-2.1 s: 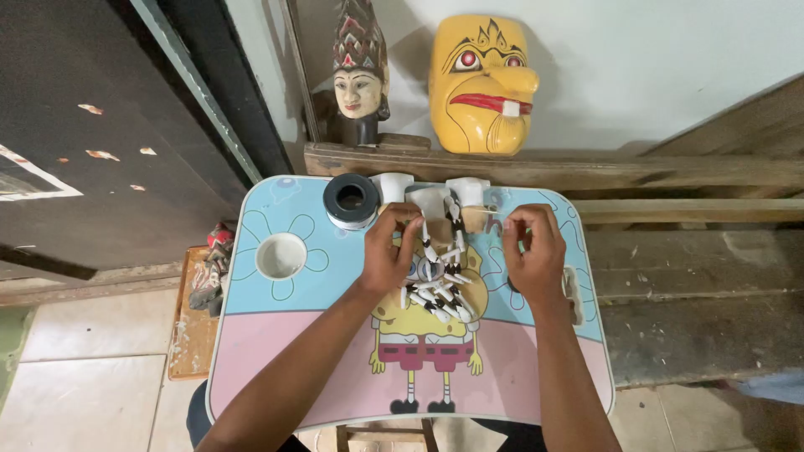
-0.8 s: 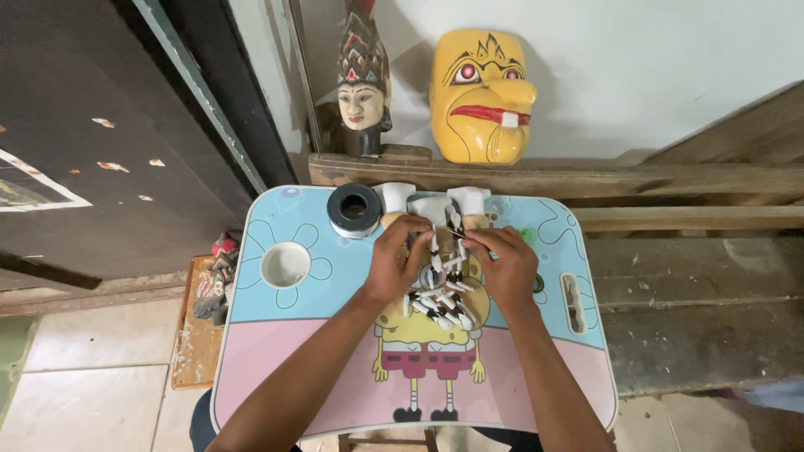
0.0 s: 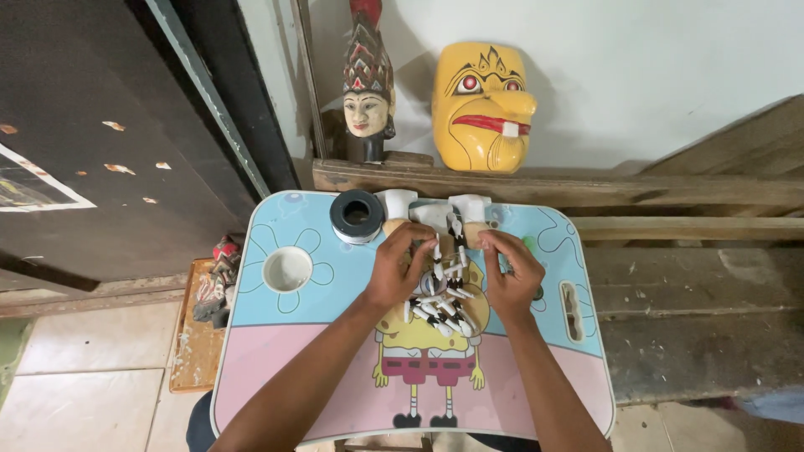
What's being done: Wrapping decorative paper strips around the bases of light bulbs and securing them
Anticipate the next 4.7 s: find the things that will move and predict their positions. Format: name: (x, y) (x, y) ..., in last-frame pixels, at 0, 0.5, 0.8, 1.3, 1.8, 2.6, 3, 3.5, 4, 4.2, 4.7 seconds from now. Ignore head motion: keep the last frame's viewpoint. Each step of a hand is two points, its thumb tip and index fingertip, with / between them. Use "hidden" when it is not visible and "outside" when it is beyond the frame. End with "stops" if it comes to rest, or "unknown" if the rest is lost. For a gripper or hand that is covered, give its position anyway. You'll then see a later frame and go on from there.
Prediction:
left hand: (433, 240)/(434, 241) (437, 241)/(438, 242) (438, 242)/(437, 244) (443, 246)/(442, 247) (446, 249)/(444, 248) (448, 251)/(446, 251) (450, 253)/(446, 252) (451, 254)/(448, 253) (440, 245)/(439, 245) stops
right hand: (490, 240)/(481, 233) (495, 237)/(490, 234) (471, 247)/(475, 241) (467, 246)/(463, 243) (470, 245)/(466, 243) (465, 248)/(461, 247) (465, 250)/(462, 250) (465, 250)/(463, 252) (480, 240)/(476, 237) (487, 244)/(481, 241) (474, 248)/(474, 228)

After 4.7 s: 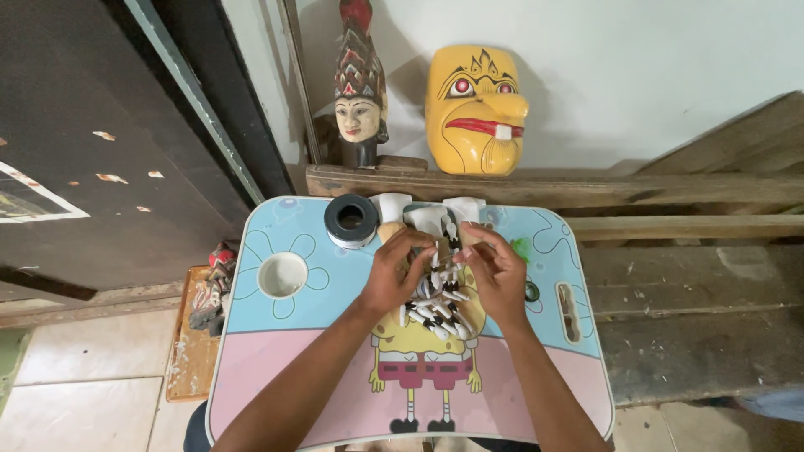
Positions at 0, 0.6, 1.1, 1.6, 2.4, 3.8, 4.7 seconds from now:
thin pale string: (457, 247) (473, 236) (454, 245) (454, 244) (450, 248) stops
left hand: (435, 247)/(434, 248) (436, 248)/(435, 250) (438, 249)/(437, 251) (436, 250)/(436, 251) (439, 253)/(438, 253) (447, 258)/(444, 259) (444, 258)/(445, 259)
right hand: (468, 250)/(468, 231) (477, 244)/(483, 226) (467, 246)/(466, 240) (467, 249)/(465, 247) (458, 254)/(455, 252) stops

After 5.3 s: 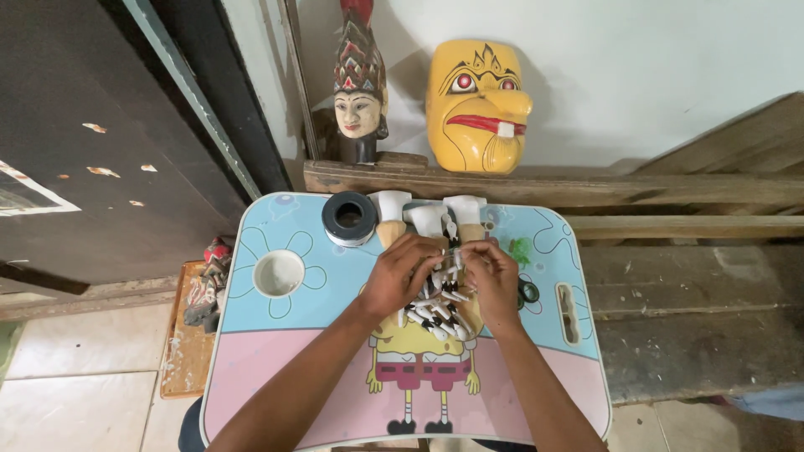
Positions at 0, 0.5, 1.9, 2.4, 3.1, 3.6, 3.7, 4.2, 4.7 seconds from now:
right hand: (466, 251)/(460, 249) (454, 257)/(456, 249) (460, 258)/(456, 253) (464, 255)/(455, 255) (458, 259)/(453, 261) (457, 258)/(456, 265) (457, 258)/(454, 265) (472, 253)/(457, 248) (463, 253)/(460, 251)

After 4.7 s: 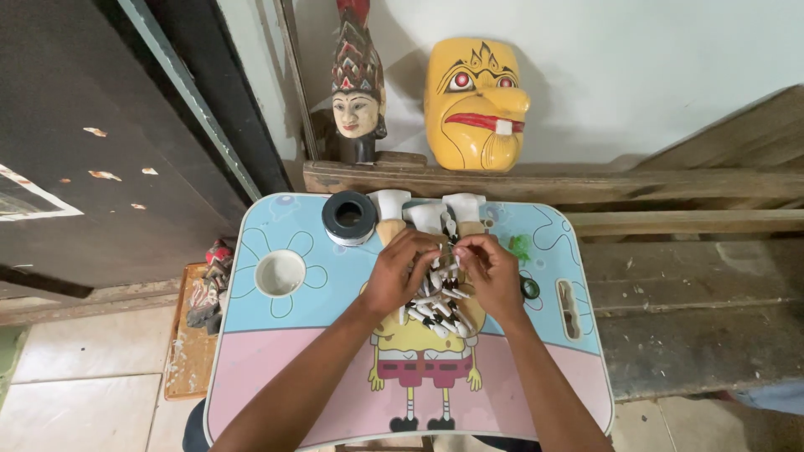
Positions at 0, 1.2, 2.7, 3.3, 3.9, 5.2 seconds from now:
left hand: (438, 252)/(437, 252) (447, 256)/(450, 252) (423, 239)/(431, 239) (425, 240)/(432, 243) (443, 250)/(446, 247) (449, 259)/(455, 252)
right hand: (463, 250)/(460, 248) (459, 253)/(451, 252) (449, 254)/(447, 253) (494, 238)/(496, 249) (450, 258)/(453, 247) (446, 264)/(456, 248)

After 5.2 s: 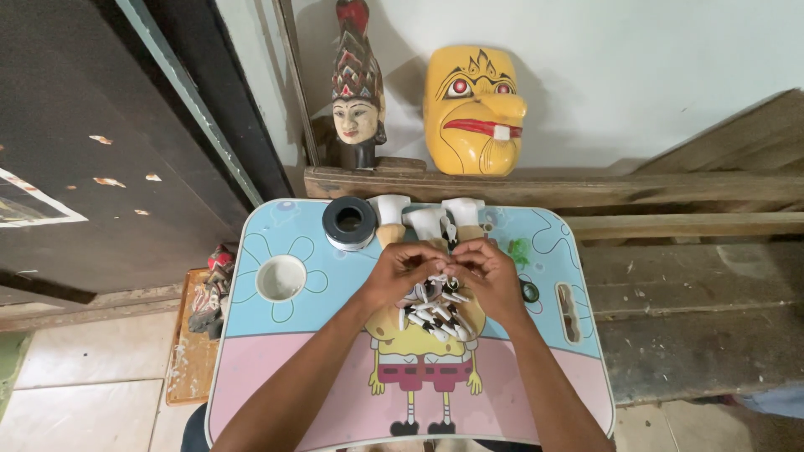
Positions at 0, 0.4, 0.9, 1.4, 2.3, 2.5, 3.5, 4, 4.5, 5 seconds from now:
thin pale string: (447, 261) (445, 258) (453, 256) (453, 257) (441, 255) (446, 256) (447, 252) stops
left hand: (447, 262)/(454, 255) (442, 258)/(448, 253) (452, 267)/(452, 247) (444, 261)/(447, 255) (448, 266)/(449, 247) (450, 261)/(451, 255) (439, 258)/(443, 255) (432, 248)/(436, 249) (428, 243)/(430, 245) (436, 251)/(439, 251)
right hand: (445, 268)/(455, 252) (445, 269)/(444, 260) (457, 255)/(452, 253) (461, 252)/(458, 251) (447, 265)/(444, 260) (445, 266)/(444, 260) (456, 249)/(454, 247) (446, 253)/(445, 253) stops

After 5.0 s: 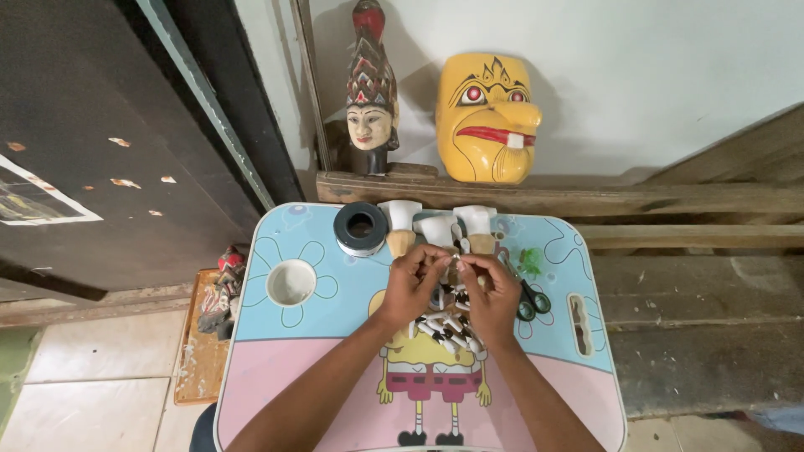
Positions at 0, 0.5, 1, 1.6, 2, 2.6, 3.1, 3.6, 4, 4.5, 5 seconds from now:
left hand: (447, 259)/(449, 258) (433, 249)/(439, 251) (446, 256)/(445, 256) (452, 262)/(454, 263) (455, 265)/(454, 263) (454, 265)/(458, 255) (451, 268)/(451, 265) (448, 269)/(450, 267) (448, 267)/(450, 265) (452, 267)/(456, 266) (454, 270)/(456, 266)

